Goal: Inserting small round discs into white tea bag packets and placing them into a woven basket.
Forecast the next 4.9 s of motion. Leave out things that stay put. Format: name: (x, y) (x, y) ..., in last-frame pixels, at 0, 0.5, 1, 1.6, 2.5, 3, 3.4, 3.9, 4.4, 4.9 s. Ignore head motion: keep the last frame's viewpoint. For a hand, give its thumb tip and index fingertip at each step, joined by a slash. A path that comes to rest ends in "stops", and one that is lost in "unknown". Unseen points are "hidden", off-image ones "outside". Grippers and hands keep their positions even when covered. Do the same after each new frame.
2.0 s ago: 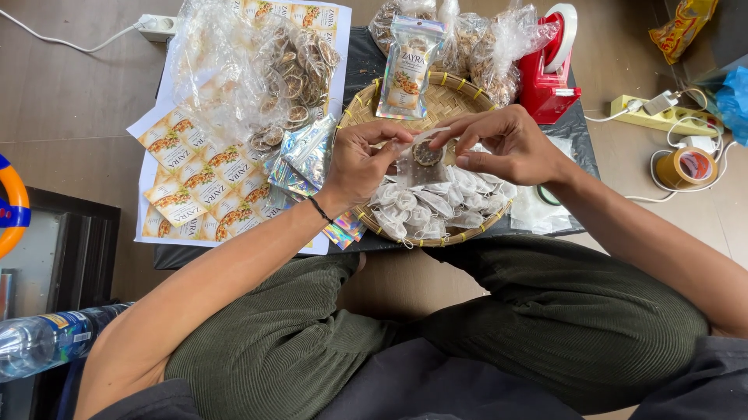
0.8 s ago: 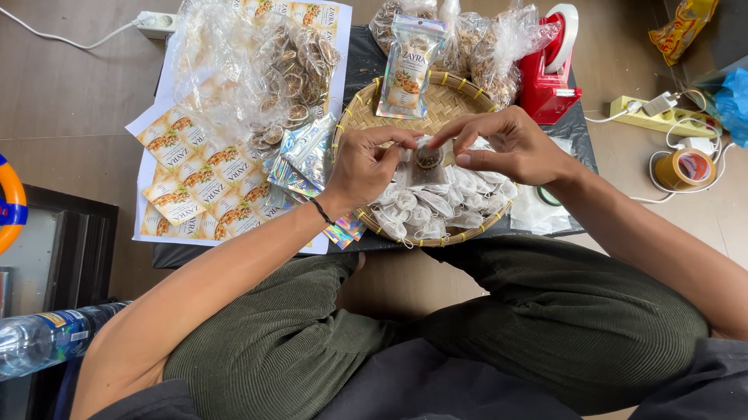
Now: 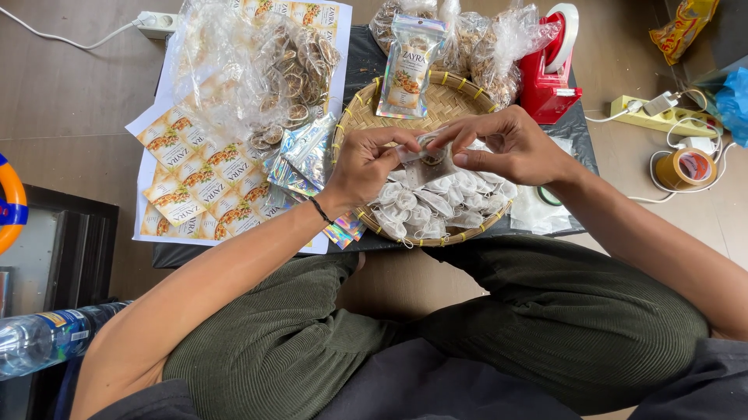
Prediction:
left hand: (402, 147)/(417, 149) (398, 153)/(416, 146) (407, 161)/(428, 154) stops
right hand: (453, 161)/(457, 167) (456, 160)/(461, 169) (450, 169)/(458, 178) (433, 169)/(451, 175) (436, 163)/(452, 173) (437, 161)/(451, 172) (435, 161)/(451, 173) (432, 167)/(447, 176) stops

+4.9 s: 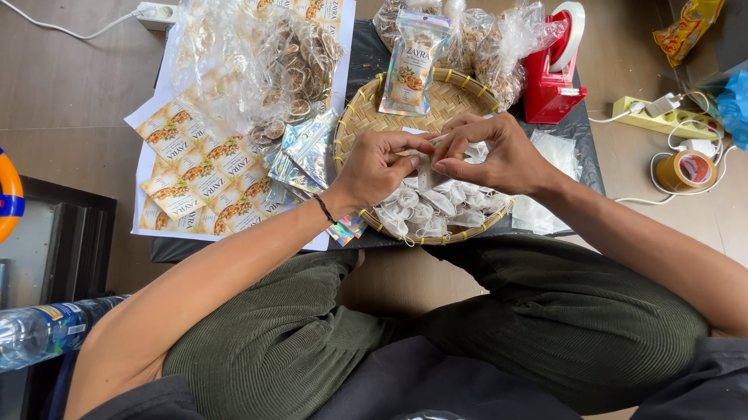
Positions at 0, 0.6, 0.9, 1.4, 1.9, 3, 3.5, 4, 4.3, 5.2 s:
clear packet with tea bag and dried citrus slice: (429, 166) (430, 166) (431, 165) (432, 163) (431, 162) (434, 157) (438, 155) stops
right hand: (436, 166)/(454, 174) (438, 165)/(454, 172) (439, 162)/(455, 171) (439, 161)/(454, 172) (436, 162)/(453, 174) (442, 158)/(453, 168) (458, 148)/(457, 155) (459, 150)/(457, 154) (460, 149)/(456, 154) (455, 144)/(451, 145)

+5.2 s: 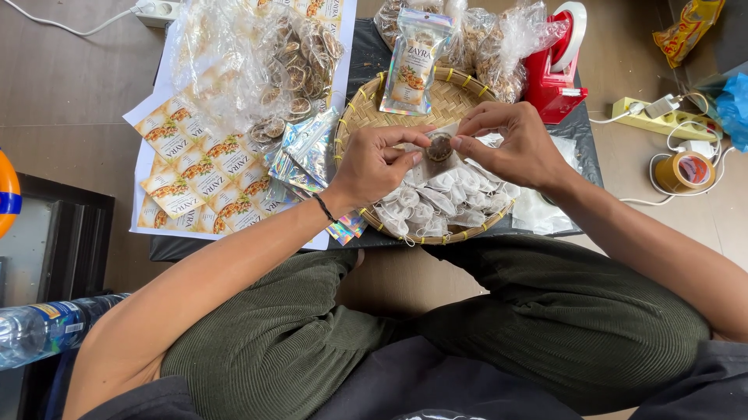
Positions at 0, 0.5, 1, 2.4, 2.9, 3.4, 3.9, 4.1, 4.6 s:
left hand: (412, 157)/(429, 146) (412, 157)/(430, 145) (414, 159)/(430, 145) (410, 152)/(428, 141) (408, 156)/(425, 127) (417, 145)/(425, 123) (415, 154)/(425, 130) (414, 154)/(422, 127) (412, 139)/(411, 137)
right hand: (458, 143)/(453, 144) (456, 147)/(451, 148) (456, 151)/(457, 152) (452, 151)/(451, 143) (454, 146)/(457, 139) (455, 146)/(457, 136) (447, 160)/(443, 143) (452, 155)/(446, 134) (450, 148)/(445, 131)

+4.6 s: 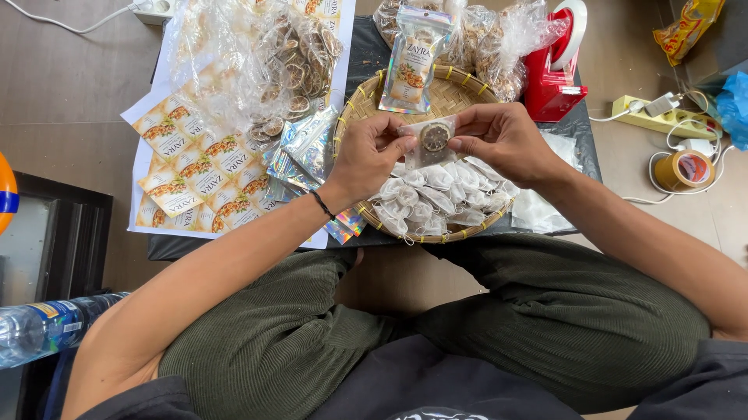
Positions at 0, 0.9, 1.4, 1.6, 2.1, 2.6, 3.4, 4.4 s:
clear packet with tea bag and dried citrus slice: (431, 142) (427, 143) (428, 149) (444, 123) (452, 102) stops
left hand: (410, 138)/(409, 136) (414, 134)/(413, 139) (412, 140)/(411, 144) (408, 135)/(402, 130) (406, 146)/(401, 145) (395, 140)/(396, 140) (394, 146)/(400, 142) (396, 147)/(399, 144)
right hand: (448, 147)/(443, 130) (445, 143)/(447, 138) (441, 152)/(438, 138) (460, 127)/(458, 112) (463, 101)/(462, 88) (491, 83)/(487, 67) (553, 149)/(559, 133) (581, 136)/(574, 131)

